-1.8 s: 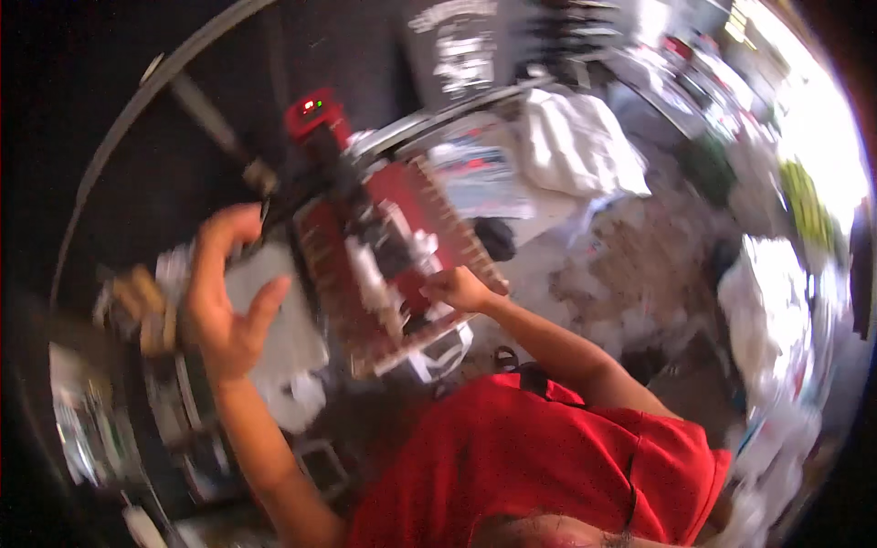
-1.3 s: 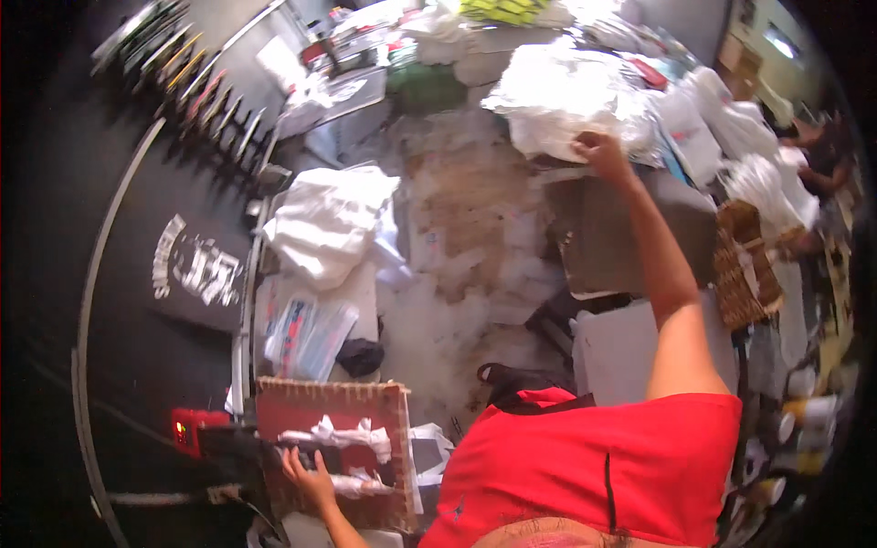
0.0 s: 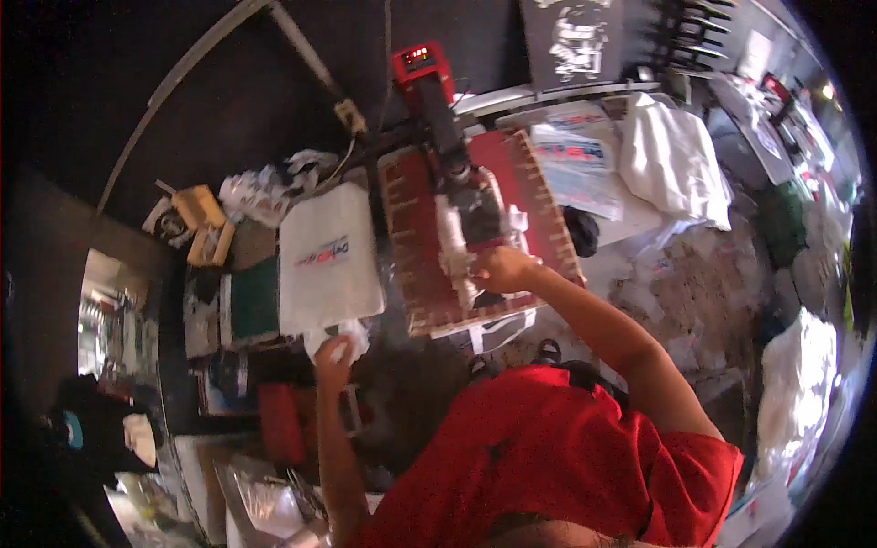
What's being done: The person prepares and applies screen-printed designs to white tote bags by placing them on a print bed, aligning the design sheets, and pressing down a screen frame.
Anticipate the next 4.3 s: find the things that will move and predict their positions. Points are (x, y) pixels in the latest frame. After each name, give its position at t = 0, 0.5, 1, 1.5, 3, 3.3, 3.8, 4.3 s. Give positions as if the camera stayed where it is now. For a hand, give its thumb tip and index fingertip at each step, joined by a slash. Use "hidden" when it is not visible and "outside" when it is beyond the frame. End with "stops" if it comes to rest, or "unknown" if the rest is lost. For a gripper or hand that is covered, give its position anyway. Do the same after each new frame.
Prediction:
red heat press lid with handle: (477, 230) (470, 230) (495, 235) (501, 248) (445, 187) stops
white tote bag with printed logo: (496, 329) (496, 329) (496, 329) (496, 329) (496, 329) (491, 297) (481, 284) (492, 272)
black cloth wad: (581, 230) (581, 230) (581, 230) (581, 230) (529, 291) (511, 276) (483, 255) (459, 237)
left hand: (350, 344)/(347, 338) (361, 411)/(364, 410) (469, 187)/(437, 194) (443, 180)/(430, 184) (500, 326)/(490, 303) (511, 326)/(500, 303) (519, 324)/(504, 302) (520, 329)/(503, 303)
right hand: (478, 281)/(488, 278) (486, 278)/(490, 271) (475, 301)/(480, 287) (460, 304)/(477, 298) (530, 298)/(528, 269) (477, 245)/(472, 230) (454, 237)/(447, 228) (455, 237)/(450, 226)

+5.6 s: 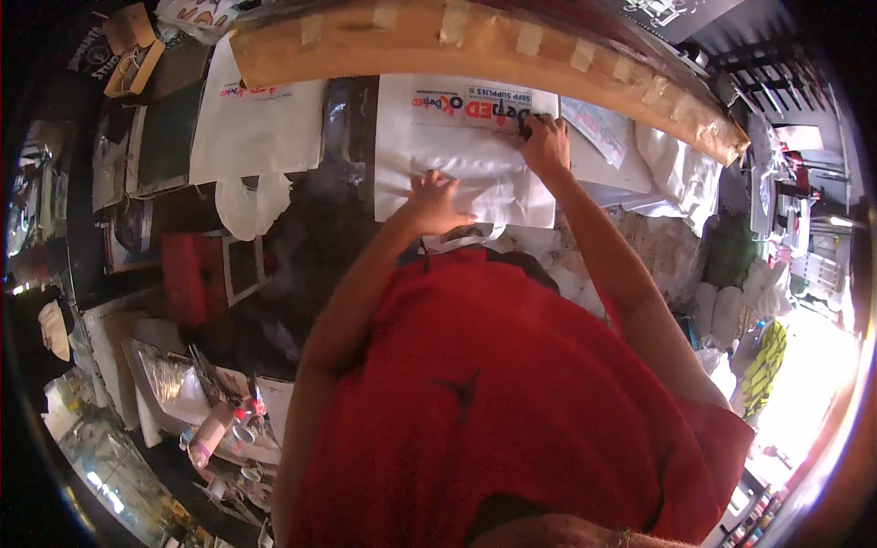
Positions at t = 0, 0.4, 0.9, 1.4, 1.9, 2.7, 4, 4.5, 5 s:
white tote bag with printed logo: (466, 148) (461, 158) (468, 156) (469, 152) (464, 146) (468, 134) (451, 131) (458, 128) (372, 101)
black cloth wad: (529, 126) (443, 120) (420, 110) (442, 116) (428, 117) (467, 112) (565, 244) (580, 144) (575, 153)
left hand: (473, 227)/(452, 184) (464, 225)/(440, 184) (459, 217)/(442, 180) (437, 183)/(418, 146) (424, 162)/(406, 129) (418, 154)/(405, 122) (365, 211)/(364, 210) (406, 203)/(396, 196) (300, 150)/(305, 157)
right hand: (512, 137)/(525, 123) (440, 122)/(442, 115) (422, 123)/(419, 115) (435, 133)/(431, 124) (420, 123)/(415, 122) (445, 129)/(458, 99) (565, 220)/(566, 220) (556, 152)/(562, 143) (446, 188)/(448, 184)

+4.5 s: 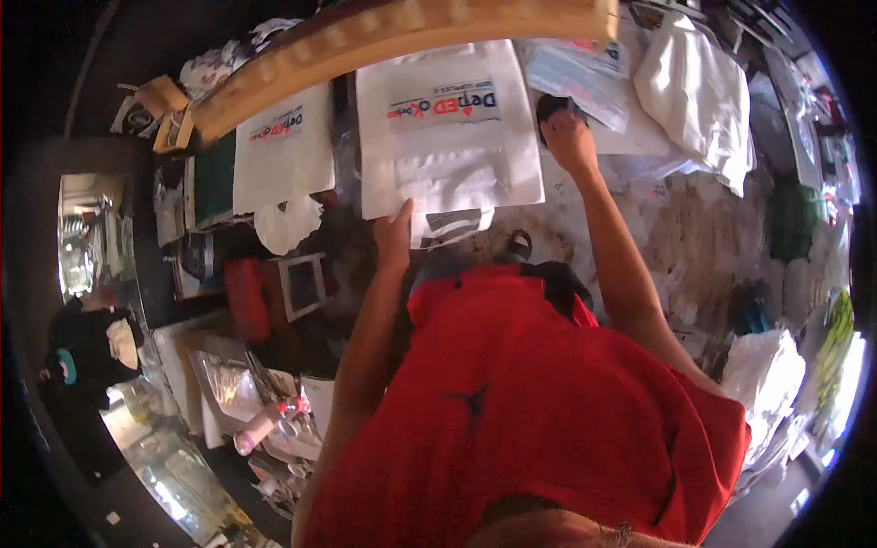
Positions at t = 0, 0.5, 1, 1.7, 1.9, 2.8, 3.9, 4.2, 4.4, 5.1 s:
white tote bag with printed logo: (447, 130) (358, 125) (281, 149) (276, 150) (278, 150) (294, 131) stops
black cloth wad: (554, 112) (577, 123) stops
blank white tote bag: (693, 96) (693, 96) (693, 96) (693, 96) (693, 96) (693, 96) (734, 133) (718, 117) (713, 108) (702, 101)
left hand: (405, 205)/(400, 202) (302, 175)/(311, 180) (261, 221)/(271, 219) (256, 221)/(248, 214) (286, 227)/(282, 218) (285, 208)/(289, 207) (695, 169)/(691, 162) (696, 152)/(681, 124) (692, 143)/(674, 121) (672, 112)/(665, 118)
right hand: (542, 129)/(549, 119) (430, 185)/(437, 181) (343, 171)/(350, 168) (336, 191)/(350, 148) (342, 206)/(341, 154) (392, 264)/(406, 235) (602, 341)/(581, 343) (635, 323)/(608, 328) (658, 309)/(633, 318) (700, 289)/(680, 301)

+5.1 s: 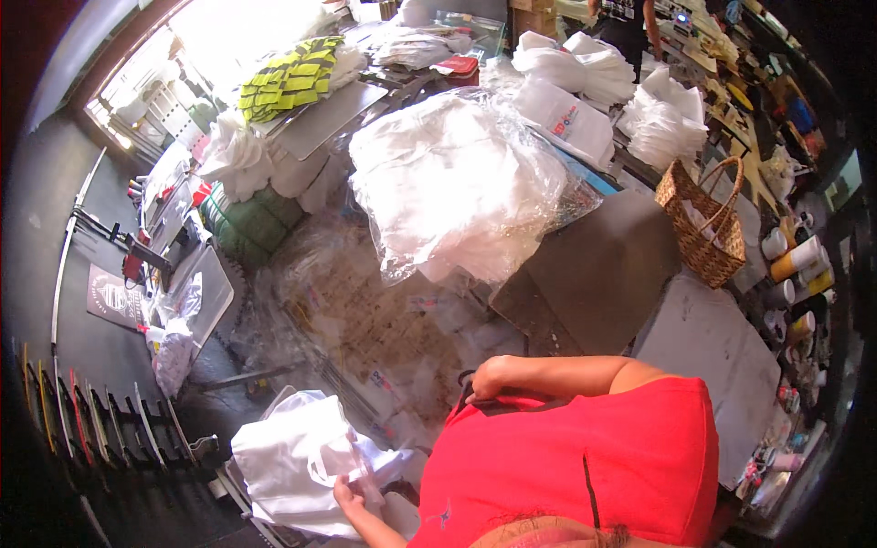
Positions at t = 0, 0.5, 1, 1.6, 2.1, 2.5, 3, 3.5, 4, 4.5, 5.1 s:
blank white tote bag: (299, 459) (307, 455) (298, 473) (299, 471) (308, 487) (316, 492) (361, 451) (414, 501) outside outside outside
left hand: (337, 475)/(346, 473) (332, 463)/(336, 457) (265, 482)/(270, 471) (310, 478)/(318, 468) (380, 456)/(371, 454) (371, 504)/(376, 500) (386, 483)/(386, 485) (449, 534)/(450, 539) outside outside outside
right hand: (465, 407)/(483, 394) (480, 406)/(493, 386) (358, 435)/(344, 414) (374, 435)/(364, 428) (379, 447)/(346, 457) (397, 441)/(388, 441) (477, 431)/(449, 435) (453, 436)/(447, 442) (486, 539)/(471, 536) outside (590, 526)/(573, 532)

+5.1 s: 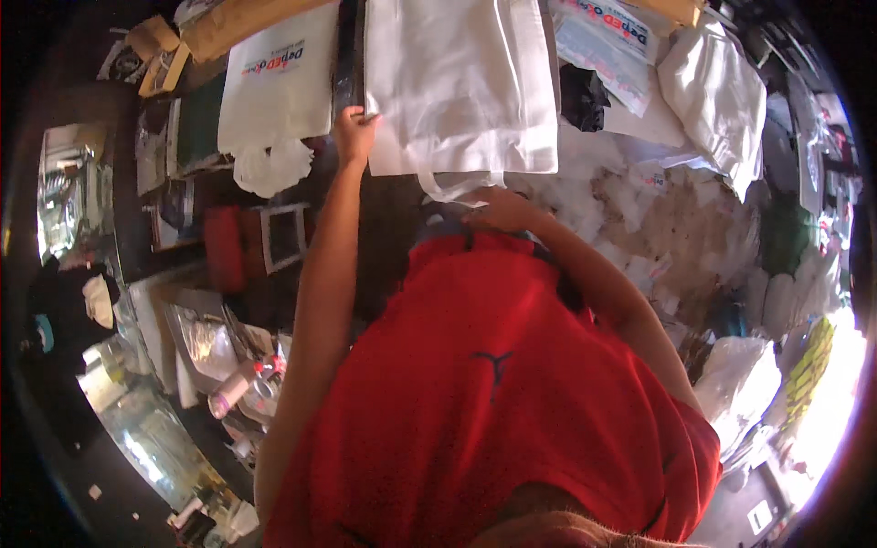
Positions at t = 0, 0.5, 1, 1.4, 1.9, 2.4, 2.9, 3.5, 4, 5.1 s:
left hand: (380, 114)/(364, 108) (385, 121)/(369, 118) (387, 131)/(373, 131) (380, 131)/(372, 132) (377, 128)/(368, 128) (388, 69)/(371, 74) (384, 75)/(371, 79) (382, 78)/(369, 80) (384, 73)/(375, 75) (381, 71)/(366, 75)
right hand: (470, 224)/(469, 197) (502, 174)/(505, 165) (534, 144)/(566, 129) (539, 133)/(567, 122) (540, 133)/(563, 121) (526, 67)/(562, 63) (528, 64)/(564, 61) (537, 60)/(561, 60) (538, 55)/(557, 56) (539, 61)/(558, 64)

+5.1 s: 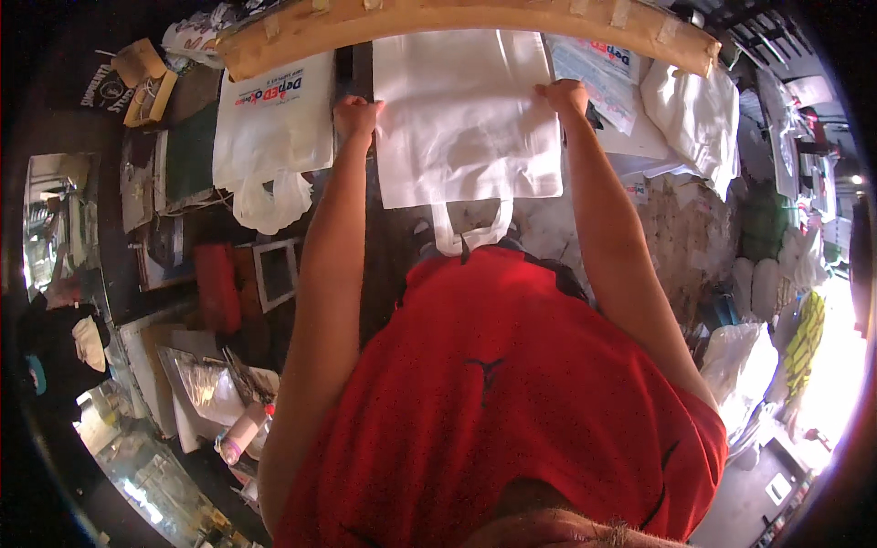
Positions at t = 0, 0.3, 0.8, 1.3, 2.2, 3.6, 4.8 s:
red heat press lid with handle: (469, 14) (469, 14) (469, 14) (469, 14) (469, 14) (469, 14) (534, 58)
blank white tote bag: (466, 118) (468, 115) (469, 117) (471, 124) (472, 157) (461, 105) (510, 207)
left hand: (382, 103)/(367, 106) (384, 101)/(369, 105) (384, 103)/(368, 106) (453, 110)/(448, 76) (503, 112)/(502, 56) outside (491, 166)/(478, 167)
right hand: (535, 89)/(551, 91) (541, 90)/(558, 94) (537, 90)/(552, 94) (535, 90)/(550, 95) (516, 94)/(513, 79) (504, 126)/(496, 111) (531, 140)/(532, 134)

